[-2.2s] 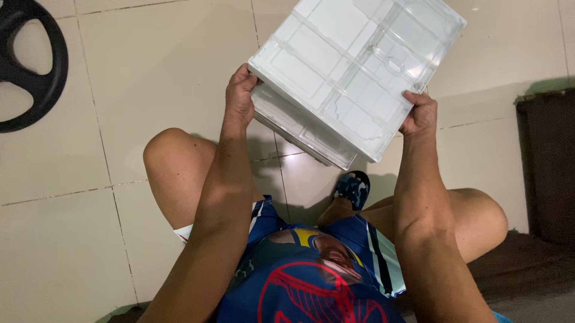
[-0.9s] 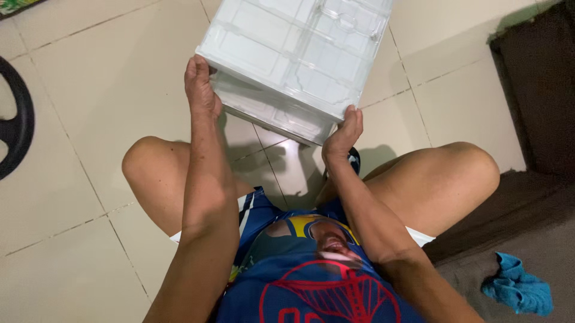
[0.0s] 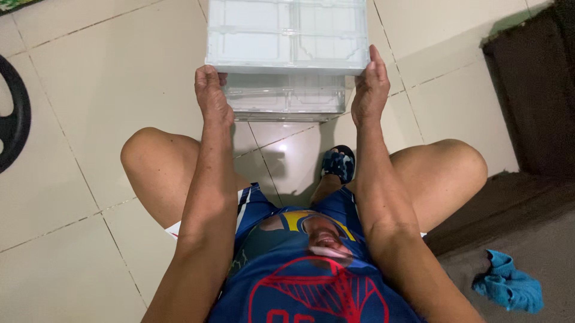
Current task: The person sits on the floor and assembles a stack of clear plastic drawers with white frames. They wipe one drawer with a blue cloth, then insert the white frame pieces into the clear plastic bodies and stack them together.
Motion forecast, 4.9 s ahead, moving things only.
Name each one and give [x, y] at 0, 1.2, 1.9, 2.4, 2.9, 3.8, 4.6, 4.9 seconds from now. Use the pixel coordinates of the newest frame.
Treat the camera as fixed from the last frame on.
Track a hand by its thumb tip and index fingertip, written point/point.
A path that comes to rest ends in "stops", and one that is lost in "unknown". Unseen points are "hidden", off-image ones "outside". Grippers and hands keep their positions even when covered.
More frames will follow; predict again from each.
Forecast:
clear plastic drawer stack with white frames: [286, 52] [289, 54] [288, 56] [284, 58] [285, 59] [277, 67] stops
left hand: [209, 65]/[218, 71] [211, 62]/[207, 46] [216, 63]/[214, 54] [211, 59]/[197, 44] [206, 50]/[196, 33] [204, 66]/[191, 48] [201, 67]/[186, 52] [200, 68]/[189, 55]
right hand: [371, 62]/[371, 47] [362, 77]/[372, 54] [363, 79]/[368, 61] [363, 82]/[367, 58] [365, 80]/[373, 57] [346, 81]/[344, 78] [345, 85]/[358, 73] [347, 85]/[350, 78]

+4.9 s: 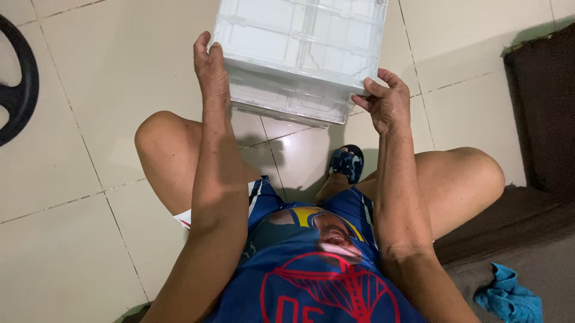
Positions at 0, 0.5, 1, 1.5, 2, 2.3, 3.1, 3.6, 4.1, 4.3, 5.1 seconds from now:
left hand: [217, 46]/[206, 31] [220, 47]/[212, 48] [246, 61]/[242, 57] [251, 59]/[250, 58] [250, 57]/[251, 57] [243, 50]/[240, 49] [237, 42]/[238, 42] stops
right hand: [368, 78]/[372, 71] [368, 81]/[369, 75] [384, 74]/[381, 69] [385, 71]/[391, 63] [386, 68]/[379, 75] [376, 76]/[370, 79] [388, 69]/[387, 65] [377, 75]/[381, 67] [371, 77]/[366, 75] [372, 78]/[374, 63] [379, 74]/[377, 64]

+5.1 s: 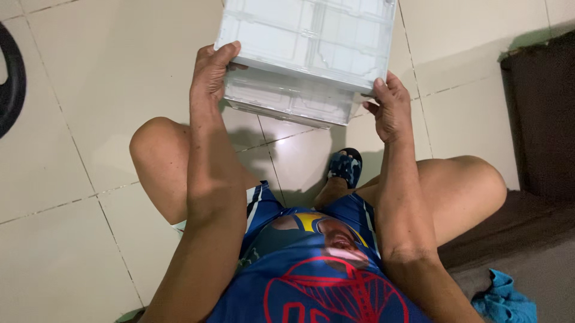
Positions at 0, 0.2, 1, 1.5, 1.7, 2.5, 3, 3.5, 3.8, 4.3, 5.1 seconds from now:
clear plastic drawer stack with white frames: [302, 56] [305, 54] [309, 56] [313, 45] [320, 46] [336, 34] [337, 24] [319, 28] [286, 47] [295, 53] [295, 53]
left hand: [237, 47]/[238, 42] [238, 44]/[235, 43] [234, 41]/[246, 54] [229, 18]/[246, 36] [225, 3]/[247, 24] outside outside outside outside outside outside
right hand: [379, 77]/[377, 68] [384, 75]/[383, 67] [363, 96]/[379, 73] [390, 70]/[410, 52] [406, 62]/[426, 42] [435, 18]/outside [427, 14]/outside [423, 21]/outside [392, 52]/[415, 23] [393, 65]/[420, 43] [393, 50]/[409, 32]

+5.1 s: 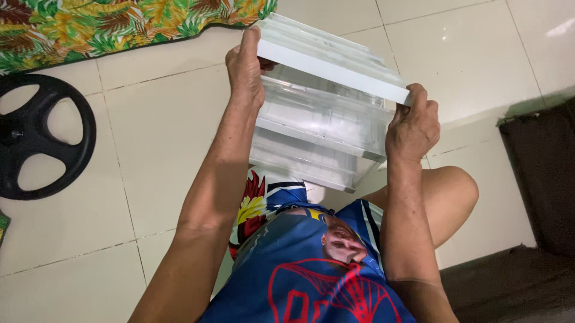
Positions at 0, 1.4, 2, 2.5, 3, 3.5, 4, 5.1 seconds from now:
left hand: [255, 29]/[266, 43] [277, 95]/[276, 65] [273, 78]/[270, 76] [266, 67]/[275, 70] [273, 66]/[280, 65] [279, 58]/[282, 72] [272, 63]/[289, 78] [304, 73]/[304, 73]
right hand: [400, 100]/[411, 86] [383, 96]/[373, 83] [389, 98]/[382, 84] [363, 105]/[374, 74] [357, 102]/[367, 65] [349, 95]/[343, 65] [353, 95]/[346, 68] [317, 80]/[328, 67]

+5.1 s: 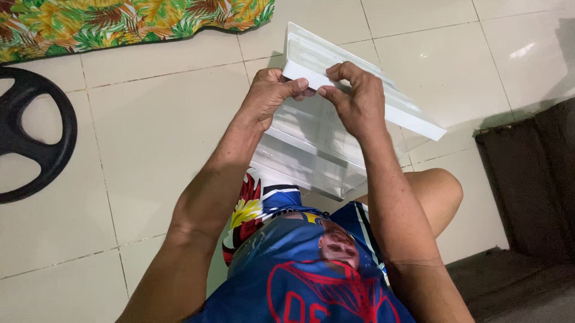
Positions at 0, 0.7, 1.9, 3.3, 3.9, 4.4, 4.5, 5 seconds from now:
left hand: [306, 82]/[306, 82] [305, 84]/[303, 86] [307, 95]/[312, 85] [296, 76]/[307, 77] [303, 70]/[311, 77] [294, 58]/[302, 73] [293, 56]/[301, 72] [280, 51]/[288, 66]
right hand: [319, 89]/[330, 76] [318, 91]/[330, 83] [341, 101]/[337, 75] [332, 88]/[333, 73] [331, 86]/[336, 74] [352, 98]/[353, 70] [353, 98]/[351, 69] [404, 110]/[429, 84]

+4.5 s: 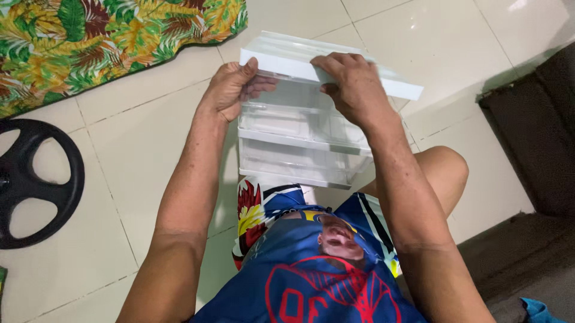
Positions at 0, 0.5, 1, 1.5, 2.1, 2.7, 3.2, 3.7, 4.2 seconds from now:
left hand: [253, 58]/[267, 72] [240, 56]/[254, 69] [236, 53]/[248, 64] [235, 51]/[246, 58] [250, 78]/[238, 41] [239, 51]/[245, 54] [244, 55]/[245, 57] [238, 52]/[267, 63] [237, 57]/[267, 69]
right hand: [322, 88]/[313, 60] [377, 90]/[397, 60] [406, 83]/[407, 70] [399, 78]/[402, 71] [402, 82]/[405, 77] [403, 87]/[406, 84] [406, 86]/[409, 83] [405, 87]/[410, 83] [395, 88]/[415, 70]

